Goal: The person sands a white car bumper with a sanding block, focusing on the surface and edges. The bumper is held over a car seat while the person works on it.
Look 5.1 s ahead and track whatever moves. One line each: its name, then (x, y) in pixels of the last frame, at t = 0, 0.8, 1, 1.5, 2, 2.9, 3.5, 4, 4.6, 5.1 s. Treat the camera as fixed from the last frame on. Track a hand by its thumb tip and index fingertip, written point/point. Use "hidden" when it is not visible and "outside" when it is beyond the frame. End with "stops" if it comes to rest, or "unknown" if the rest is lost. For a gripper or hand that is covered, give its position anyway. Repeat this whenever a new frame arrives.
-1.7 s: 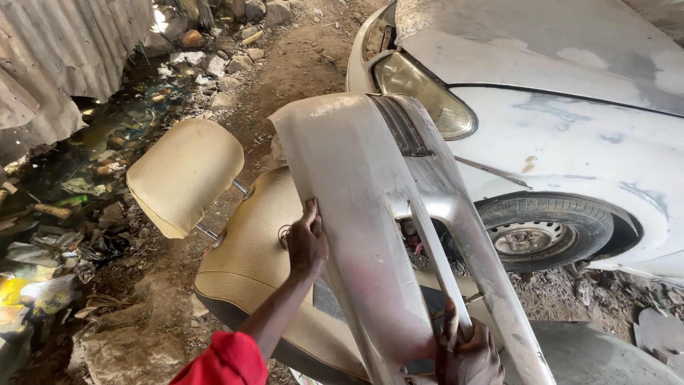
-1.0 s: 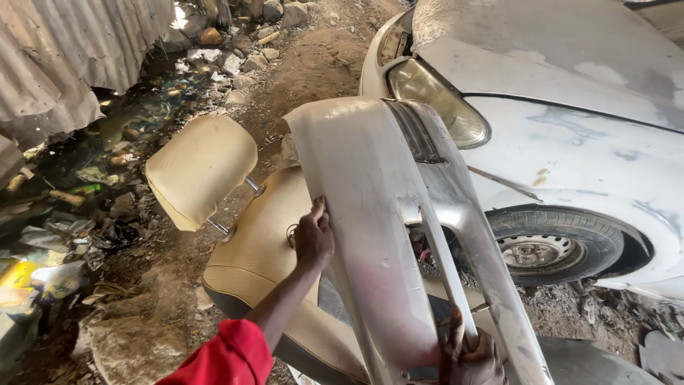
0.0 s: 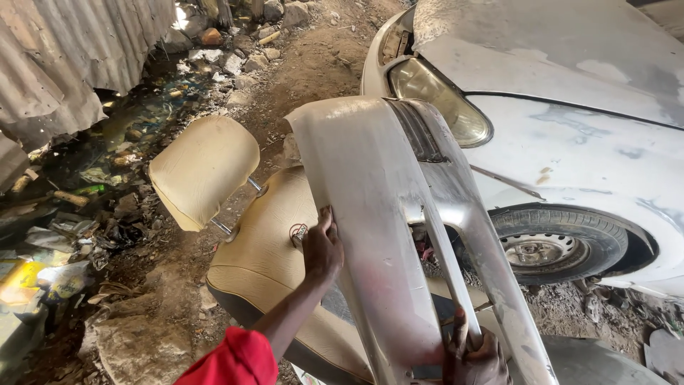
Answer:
small reddish-brown sanding block: (326, 213) (324, 204) (324, 203) (326, 215) (325, 213) (322, 196) (322, 206) (321, 201) (322, 206) (321, 199)
left hand: (330, 226)/(326, 208) (329, 215)/(325, 199) (331, 219)/(326, 200) (330, 230)/(326, 212) (329, 227)/(326, 209) (324, 210)/(324, 190) (325, 220)/(322, 201) (322, 214)/(322, 197) (325, 220)/(321, 202) (322, 214)/(320, 196)

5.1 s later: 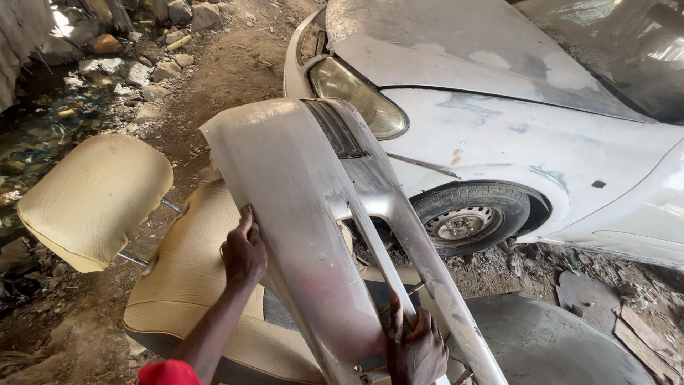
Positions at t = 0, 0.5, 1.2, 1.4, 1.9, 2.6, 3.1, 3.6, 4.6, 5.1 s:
small reddish-brown sanding block: (247, 212) (246, 209) (252, 224) (255, 225) (254, 223) (249, 211) stops
left hand: (250, 227)/(246, 209) (251, 228)/(248, 202) (255, 243)/(254, 218) (261, 239)/(255, 220) (260, 234)/(257, 218) (253, 223)/(250, 205) (256, 226)/(251, 210) (257, 226)/(251, 210) (254, 229)/(249, 211) (252, 228)/(246, 208)

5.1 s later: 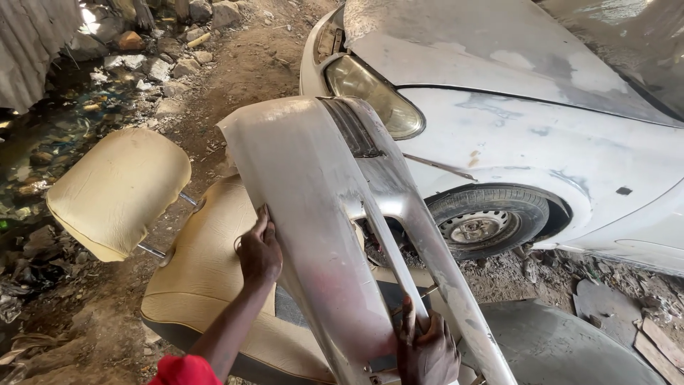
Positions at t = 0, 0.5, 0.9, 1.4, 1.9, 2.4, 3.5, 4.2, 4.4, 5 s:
small reddish-brown sanding block: (264, 211) (261, 208) (257, 197) (266, 209) (276, 218) (288, 240) (286, 230) (292, 241) stops
left hand: (267, 225)/(261, 205) (264, 222)/(260, 203) (255, 222)/(256, 193) (269, 226)/(265, 205) (282, 235)/(277, 211) (301, 254)/(294, 237) (300, 249)/(282, 225) (305, 260)/(295, 239) stops

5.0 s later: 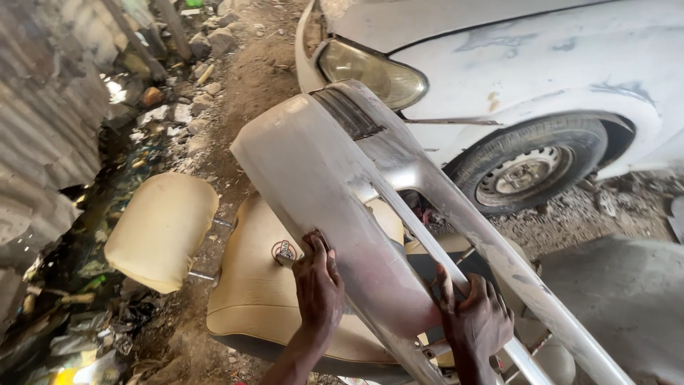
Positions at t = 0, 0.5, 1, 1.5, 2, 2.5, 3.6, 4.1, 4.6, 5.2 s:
small reddish-brown sanding block: (315, 238) (314, 232) (311, 228) (312, 230) (309, 229) (316, 234) (315, 233) (320, 237) (322, 226) (326, 225)
left hand: (332, 254)/(316, 235) (328, 246)/(314, 228) (324, 241)/(314, 225) (327, 245)/(315, 228) (323, 243)/(311, 226) (335, 250)/(318, 231) (327, 253)/(316, 231) (337, 258)/(322, 235) (339, 246)/(321, 225) (337, 247)/(321, 223)

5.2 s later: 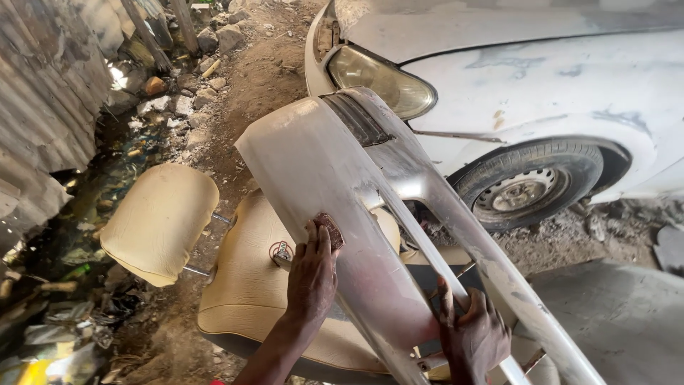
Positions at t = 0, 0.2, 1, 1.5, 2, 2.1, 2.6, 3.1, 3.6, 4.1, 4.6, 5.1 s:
small reddish-brown sanding block: (327, 228) (333, 233) (334, 202) (327, 213) (319, 217) (327, 230) (317, 229) (312, 224) (321, 215) (338, 215) (347, 213) (348, 210)
left hand: (336, 251)/(322, 226) (324, 263)/(328, 229) (339, 227)/(330, 201) (332, 235)/(322, 213) (322, 244)/(313, 216) (324, 264)/(319, 228) (319, 252)/(311, 226) (312, 250)/(304, 221) (328, 236)/(316, 213) (346, 238)/(333, 211) (357, 236)/(344, 211) (354, 232)/(344, 207)

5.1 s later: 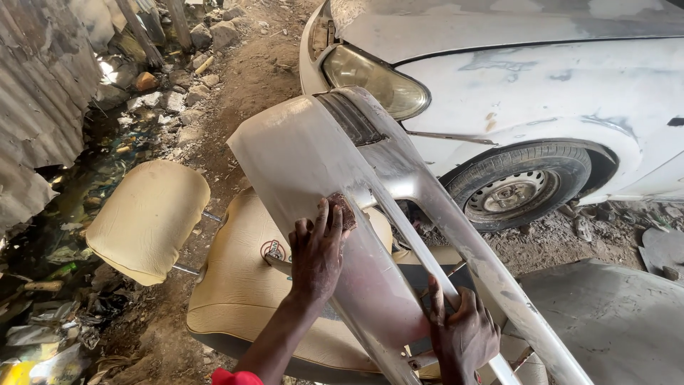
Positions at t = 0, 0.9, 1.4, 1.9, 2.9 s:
small reddish-brown sanding block: (340, 210) (356, 213) (362, 219) (356, 218) (334, 224)
left hand: (345, 232)/(336, 207) (355, 240)/(350, 210) (358, 250)/(356, 213) (355, 246)/(352, 216) (335, 248)/(329, 221)

